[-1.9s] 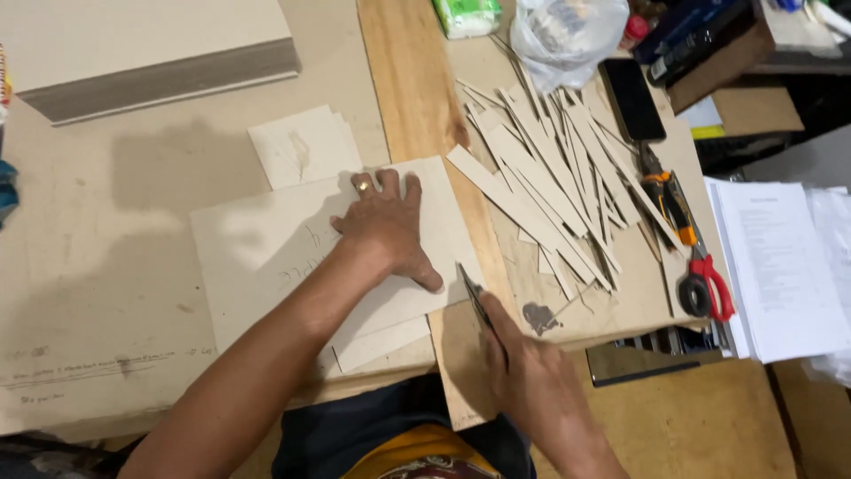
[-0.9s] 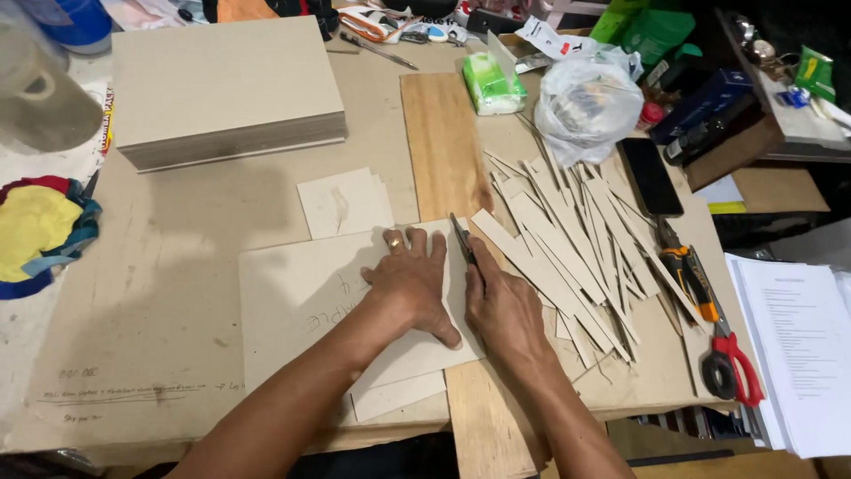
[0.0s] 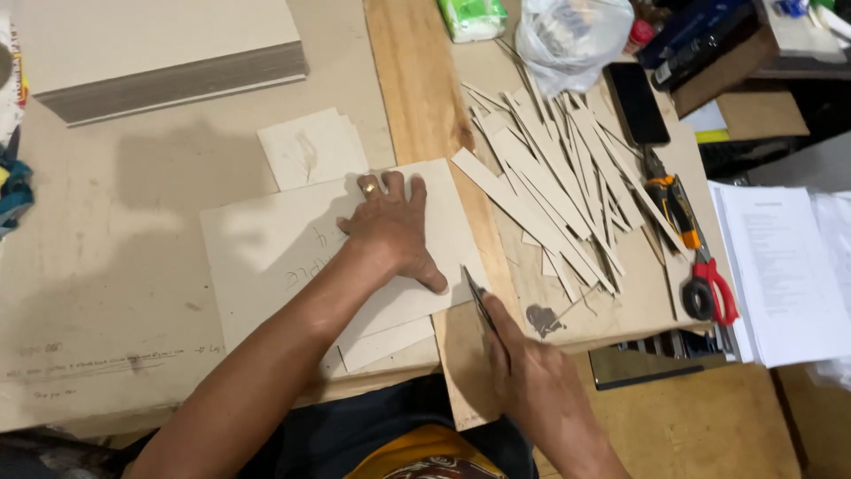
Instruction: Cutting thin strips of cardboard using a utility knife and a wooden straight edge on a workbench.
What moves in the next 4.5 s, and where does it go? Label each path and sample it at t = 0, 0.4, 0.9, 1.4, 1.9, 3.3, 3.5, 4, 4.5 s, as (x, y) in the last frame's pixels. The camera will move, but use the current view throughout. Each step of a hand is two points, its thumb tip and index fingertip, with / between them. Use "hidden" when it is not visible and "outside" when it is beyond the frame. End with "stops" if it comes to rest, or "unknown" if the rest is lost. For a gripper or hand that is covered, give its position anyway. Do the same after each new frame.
utility knife with red end: (480, 305) (499, 339) (448, 187) (437, 184) (475, 292) (437, 185) (449, 215) (505, 340) (445, 191)
right hand: (489, 346)/(488, 297) (513, 386)/(510, 334) (461, 221)/(457, 187) (447, 206)/(440, 174) (482, 326)/(483, 280) (446, 208)/(439, 182) (455, 237)/(447, 207) (525, 383)/(511, 332) (455, 218)/(451, 183)

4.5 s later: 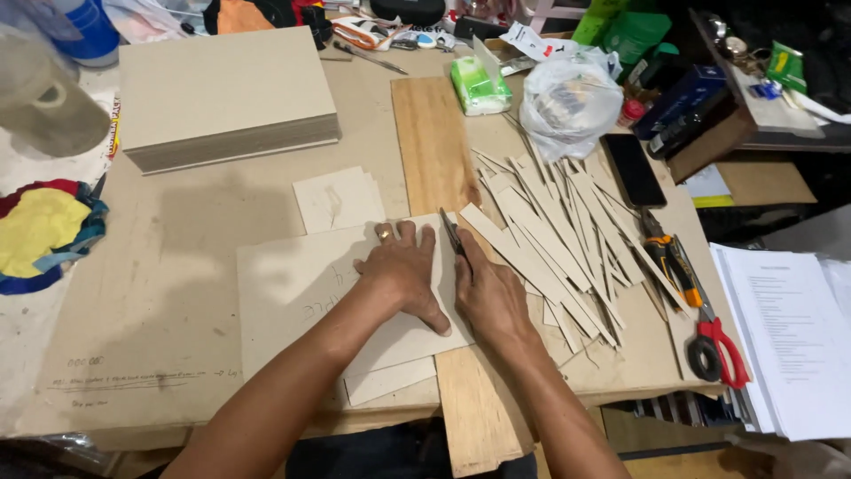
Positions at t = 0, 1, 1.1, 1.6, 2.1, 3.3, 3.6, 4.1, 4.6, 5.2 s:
utility knife with red end: (452, 234) (490, 317) (525, 332) (550, 298) (539, 307) stops
cardboard template sheet with handwriting: (348, 301) (348, 301) (348, 300) (366, 298) (362, 302) (237, 99) (239, 90) (241, 72) (223, 139) (132, 408)
left hand: (441, 336)/(425, 235) (450, 338)/(429, 233) (448, 340)/(427, 233) (402, 358)/(384, 309) (259, 357)/(241, 319) (202, 180)/(163, 164) (212, 167)/(158, 159) (174, 125)/(130, 109) (104, 276)/(118, 259) outside
right hand: (462, 260)/(459, 230) (504, 346)/(505, 308) (535, 350)/(535, 303) (558, 315)/(563, 291) (464, 311)/(485, 276) (350, 171)/(364, 159) (345, 132)/(349, 129) (351, 81)/(352, 87) (390, 184)/(391, 189) (210, 466)/(215, 460)

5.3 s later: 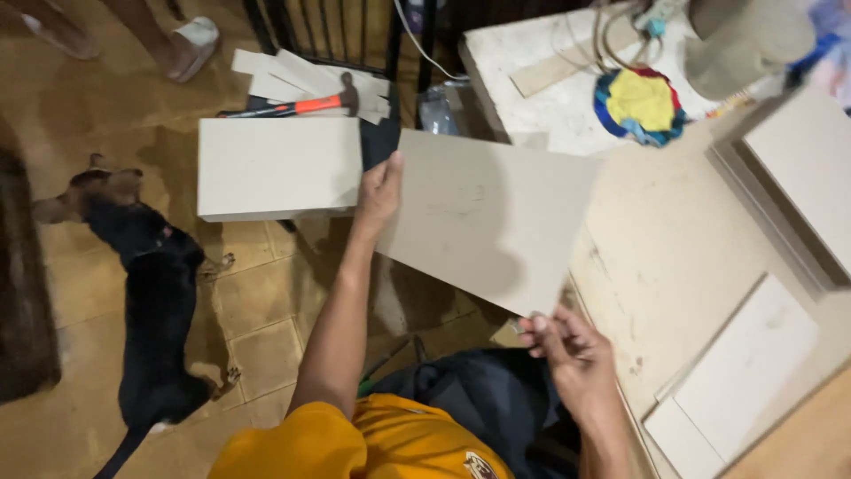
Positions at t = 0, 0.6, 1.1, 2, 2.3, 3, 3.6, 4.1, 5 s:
cardboard template sheet with handwriting: (481, 217) (281, 166) (281, 170) (306, 162) (321, 158) stops
bunch of long narrow cardboard panels: (731, 375) (731, 375) (731, 375) (731, 375) (731, 375) (731, 375) (726, 365) (722, 353) (727, 350)
left hand: (397, 155)/(384, 181) (223, 179)/(209, 202) (277, 195)/(273, 217) (305, 189)/(295, 217) (361, 224)/(373, 231) (451, 177)/(475, 177) (681, 336)/(674, 289) (679, 351)/(697, 316) (726, 343)/(709, 340)
right hand: (538, 323)/(528, 313) (547, 400)/(545, 374) (540, 410)/(536, 389) (493, 389)/(494, 372) (506, 400)/(509, 385) outside (740, 396)/(763, 390) (737, 362)/(749, 356) (699, 372)/(723, 363)

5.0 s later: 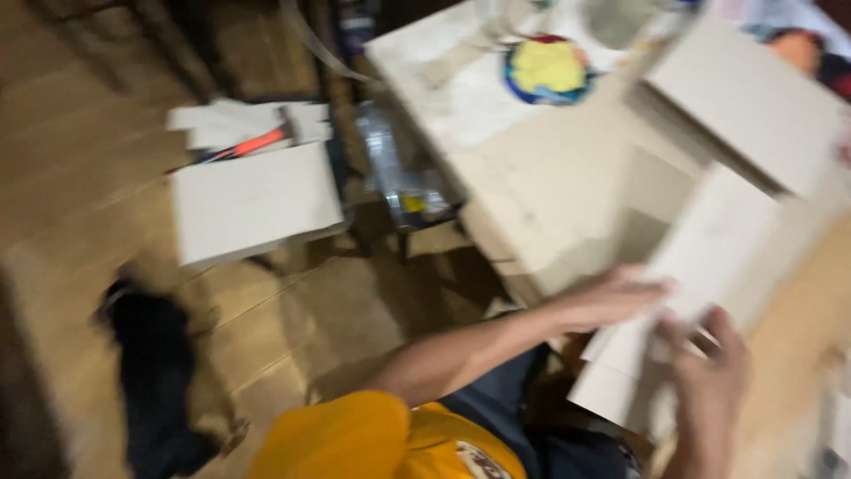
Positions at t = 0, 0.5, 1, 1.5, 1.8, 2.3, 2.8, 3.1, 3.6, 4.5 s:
bunch of long narrow cardboard panels: (678, 293) (661, 295) (656, 307) (653, 306) (640, 312) (660, 323) (659, 295) (609, 239) (585, 187) (560, 231)
left hand: (673, 287)/(666, 287) (641, 257)/(626, 267) (642, 274)/(634, 292) (632, 276)/(627, 296) (657, 299)/(650, 290) (663, 292)/(640, 258) (642, 247)/(645, 234) (579, 205)/(582, 201) (548, 174)/(522, 174) (515, 222)/(509, 219)
right hand: (662, 321)/(686, 306) (600, 319)/(675, 304) (637, 340)/(689, 329) (673, 366)/(695, 348) (753, 410)/(759, 400) (788, 439)/(792, 427) (774, 433)/(783, 423) (758, 448)/(761, 440) outside/(776, 474) (582, 293)/(598, 269)

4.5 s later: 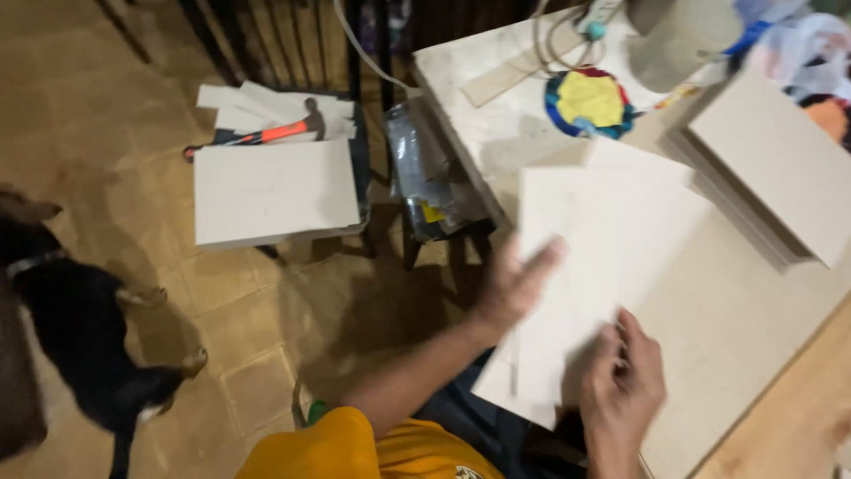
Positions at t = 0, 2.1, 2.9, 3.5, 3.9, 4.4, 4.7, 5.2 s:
long wooden plank: (798, 419) (798, 419) (798, 419) (798, 419) (770, 447) (775, 451) outside outside
left hand: (543, 255)/(539, 252) (630, 291)/(650, 280) (633, 319)/(647, 301) (633, 320)/(642, 307) outside outside outside outside
right hand: (605, 338)/(623, 315) outside outside outside outside outside outside outside

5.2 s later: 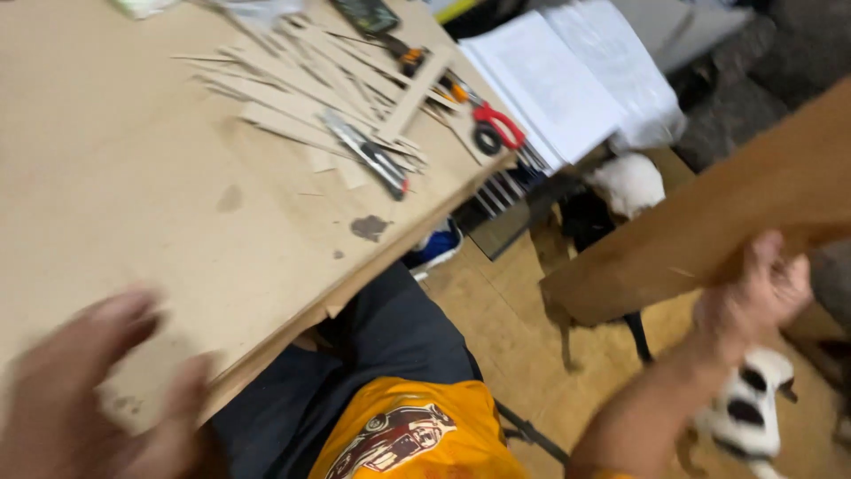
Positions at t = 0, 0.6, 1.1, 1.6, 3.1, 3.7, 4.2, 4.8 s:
utility knife with red end: (366, 153) (366, 153) (366, 153) (366, 153) (48, 170) (30, 230) stops
long wooden plank: (718, 213) (619, 234) (554, 241) (553, 213) hidden (436, 285) (480, 270) (556, 234)
left hand: (213, 350)/(139, 305) (177, 324)/(137, 302) (156, 334)/(123, 325) (173, 317)/(160, 309) (222, 301)/(120, 289) (218, 300)/(113, 288) (214, 297)/(116, 288) (210, 294)/(114, 284)
right hand: (763, 232)/(746, 266) (603, 267)/(595, 279) (560, 252)/(558, 273) (547, 229)/(553, 225) (74, 208)/(67, 173) (459, 312)/(435, 271) (515, 286)/(515, 265) (579, 230)/(594, 215)

